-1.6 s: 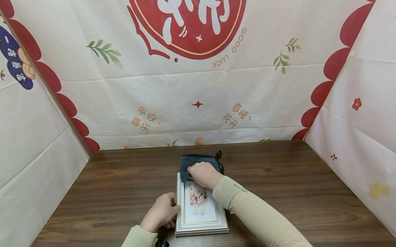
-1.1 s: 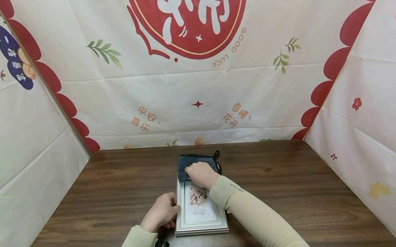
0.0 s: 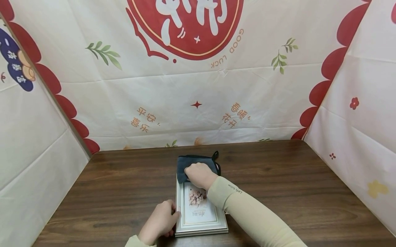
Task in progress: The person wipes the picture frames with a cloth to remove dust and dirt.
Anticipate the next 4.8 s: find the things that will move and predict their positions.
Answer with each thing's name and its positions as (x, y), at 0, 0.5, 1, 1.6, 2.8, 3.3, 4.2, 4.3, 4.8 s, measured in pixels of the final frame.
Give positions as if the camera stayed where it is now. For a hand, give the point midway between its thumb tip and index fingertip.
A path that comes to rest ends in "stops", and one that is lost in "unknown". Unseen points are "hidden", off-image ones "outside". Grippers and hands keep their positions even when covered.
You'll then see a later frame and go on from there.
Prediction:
dark blue cleaning cloth: (196, 166) (196, 166) (196, 167) (196, 167) (193, 171) (194, 174) (194, 177) stops
left hand: (183, 214) (183, 223) (184, 225) stops
right hand: (194, 178) (194, 177) (194, 178) (193, 179) (190, 183) (192, 187) (196, 194) (196, 195) (194, 197)

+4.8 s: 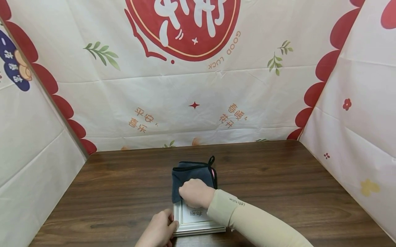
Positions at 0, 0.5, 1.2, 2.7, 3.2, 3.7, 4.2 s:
dark blue cleaning cloth: (192, 180) (193, 183) (194, 187) (194, 191) stops
right hand: (192, 197) (192, 200) (191, 203) (191, 209) stops

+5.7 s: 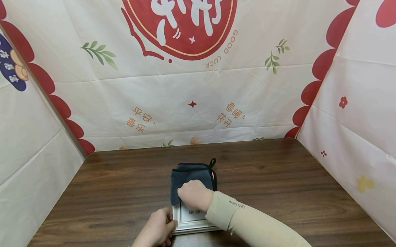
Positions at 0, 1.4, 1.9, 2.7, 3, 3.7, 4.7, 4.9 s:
dark blue cleaning cloth: (192, 181) (191, 176) (192, 176) (191, 174) (191, 173) (190, 172) stops
right hand: (191, 197) (190, 191) (188, 188) (186, 184) (187, 184) (186, 181) (184, 179) (184, 179)

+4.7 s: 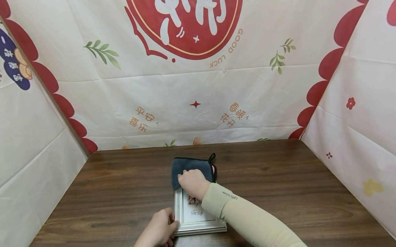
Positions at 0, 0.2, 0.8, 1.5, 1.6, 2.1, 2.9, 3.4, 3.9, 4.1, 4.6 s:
dark blue cleaning cloth: (192, 171) (192, 171) (193, 171) (196, 171) (197, 171) (199, 171) (203, 171) (206, 171) (209, 171) stops
right hand: (187, 180) (187, 180) (188, 180) (193, 181) (193, 181) (195, 181) (201, 180) (203, 180) (207, 180) stops

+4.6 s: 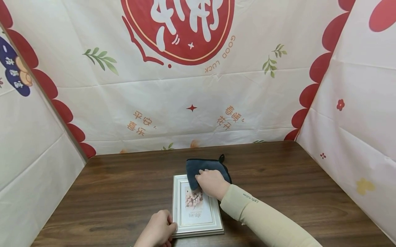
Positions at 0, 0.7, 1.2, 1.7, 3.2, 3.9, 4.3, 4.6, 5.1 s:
dark blue cleaning cloth: (207, 172) (208, 172) (208, 173) (207, 175) (207, 180) (206, 181) (206, 184) (206, 185) (206, 187)
right hand: (204, 180) (206, 180) (205, 182) (205, 184) (206, 190) (205, 192) (205, 197) (206, 199) (206, 202)

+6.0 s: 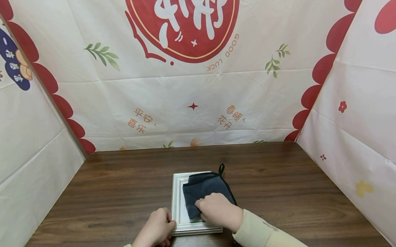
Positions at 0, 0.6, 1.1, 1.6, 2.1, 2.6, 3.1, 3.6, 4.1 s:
dark blue cleaning cloth: (207, 194) (205, 198) (200, 201) (200, 201) (198, 197) (198, 194) (198, 194) (198, 193) (198, 190)
right hand: (208, 211) (204, 216) (197, 218) (196, 217) (195, 211) (195, 207) (201, 208) (201, 206) (201, 202)

